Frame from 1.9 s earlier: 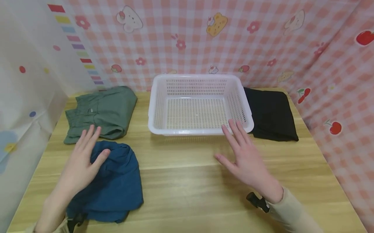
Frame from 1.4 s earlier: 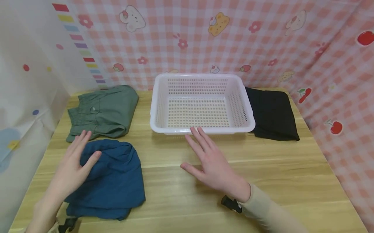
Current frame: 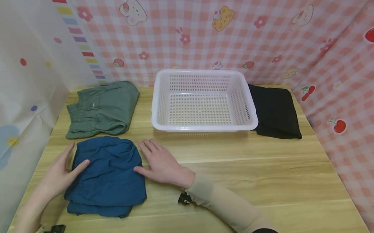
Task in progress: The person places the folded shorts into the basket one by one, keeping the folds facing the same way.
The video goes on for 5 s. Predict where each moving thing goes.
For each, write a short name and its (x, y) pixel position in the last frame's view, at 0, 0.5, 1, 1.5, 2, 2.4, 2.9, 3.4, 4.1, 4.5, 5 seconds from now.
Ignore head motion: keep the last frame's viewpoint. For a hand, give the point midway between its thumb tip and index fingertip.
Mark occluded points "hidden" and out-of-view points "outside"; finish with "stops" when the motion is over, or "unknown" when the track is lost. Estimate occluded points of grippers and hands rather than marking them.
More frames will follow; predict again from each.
folded blue shorts: (108, 177) (108, 177) (112, 174) (119, 175) (132, 173) (147, 172) (163, 171) (175, 171) (183, 169) stops
left hand: (85, 148) (87, 150) (92, 153) (102, 155) (113, 153) (127, 153) (143, 152) (156, 150) (164, 148) (164, 148) (167, 149)
right hand: (139, 153) (132, 155) (135, 153) (137, 153) (147, 148) (160, 147) (175, 149) (187, 151) (193, 149) stops

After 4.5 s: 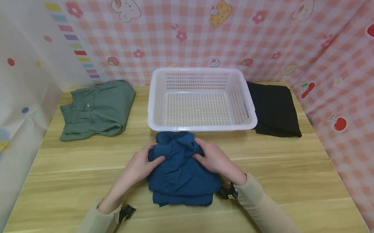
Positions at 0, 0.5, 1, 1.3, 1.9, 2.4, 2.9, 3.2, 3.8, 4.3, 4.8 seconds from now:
folded blue shorts: (182, 170) (182, 170) (182, 170) (182, 170) (183, 162) (179, 149) (180, 136) (180, 132) (187, 122) (195, 112) (196, 99)
left hand: (162, 148) (164, 149) (163, 150) (163, 150) (161, 150) (155, 141) (153, 129) (153, 124) (156, 113) (162, 98) (164, 84)
right hand: (191, 148) (190, 149) (190, 149) (192, 149) (194, 145) (199, 131) (204, 126) (204, 125) (209, 113) (214, 102) (215, 88)

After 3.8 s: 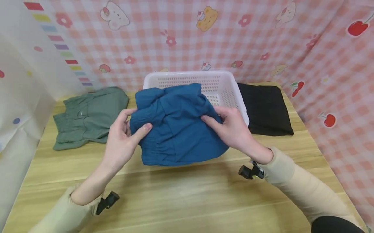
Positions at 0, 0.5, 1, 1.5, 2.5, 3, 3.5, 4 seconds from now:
folded blue shorts: (178, 125) (190, 114) (187, 101) (184, 90) (188, 103) (188, 106) stops
left hand: (147, 117) (153, 102) (155, 89) (157, 75) (166, 92) (167, 96) (167, 101) (170, 108)
right hand: (199, 115) (204, 104) (204, 90) (203, 79) (204, 97) (201, 100) (199, 100) (199, 105)

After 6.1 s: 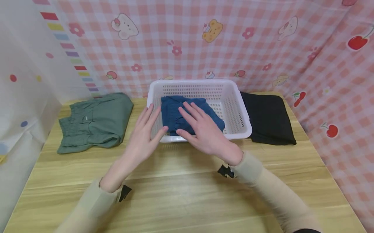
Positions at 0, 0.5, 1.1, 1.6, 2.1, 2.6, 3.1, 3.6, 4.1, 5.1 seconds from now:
folded green shorts: (96, 123) (96, 123) (96, 123) (96, 123) (96, 123) (96, 123) (96, 123) (96, 123) (98, 123) (102, 139)
left hand: (164, 117) (147, 123) (126, 127) (108, 131) (91, 133) (79, 131) (73, 127) (72, 128) (76, 129) (80, 138)
right hand: (178, 120) (166, 127) (153, 134) (134, 138) (114, 144) (109, 139) (114, 129) (115, 127) (119, 134) (129, 130)

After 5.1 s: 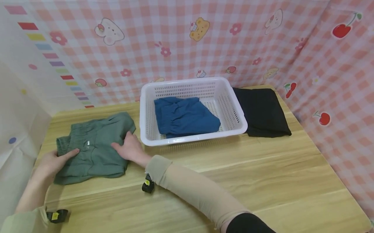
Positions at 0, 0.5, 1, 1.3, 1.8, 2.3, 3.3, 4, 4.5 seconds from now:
folded green shorts: (95, 148) (94, 153) (96, 157) (94, 157) (91, 155) (95, 146) (144, 132) (168, 125) (176, 123)
right hand: (123, 136) (121, 138) (120, 140) (119, 140) (113, 136) (116, 130) (167, 123) (189, 116) (197, 114)

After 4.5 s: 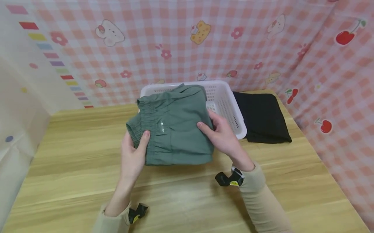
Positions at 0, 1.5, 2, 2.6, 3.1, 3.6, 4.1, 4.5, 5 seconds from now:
folded green shorts: (174, 126) (183, 121) (180, 113) (180, 110) (185, 118) stops
left hand: (149, 126) (157, 117) (156, 106) (158, 103) (163, 110) (164, 111) (167, 119) stops
right hand: (196, 117) (202, 106) (197, 97) (196, 95) (200, 108) (201, 105) (199, 120) (199, 123) (200, 120)

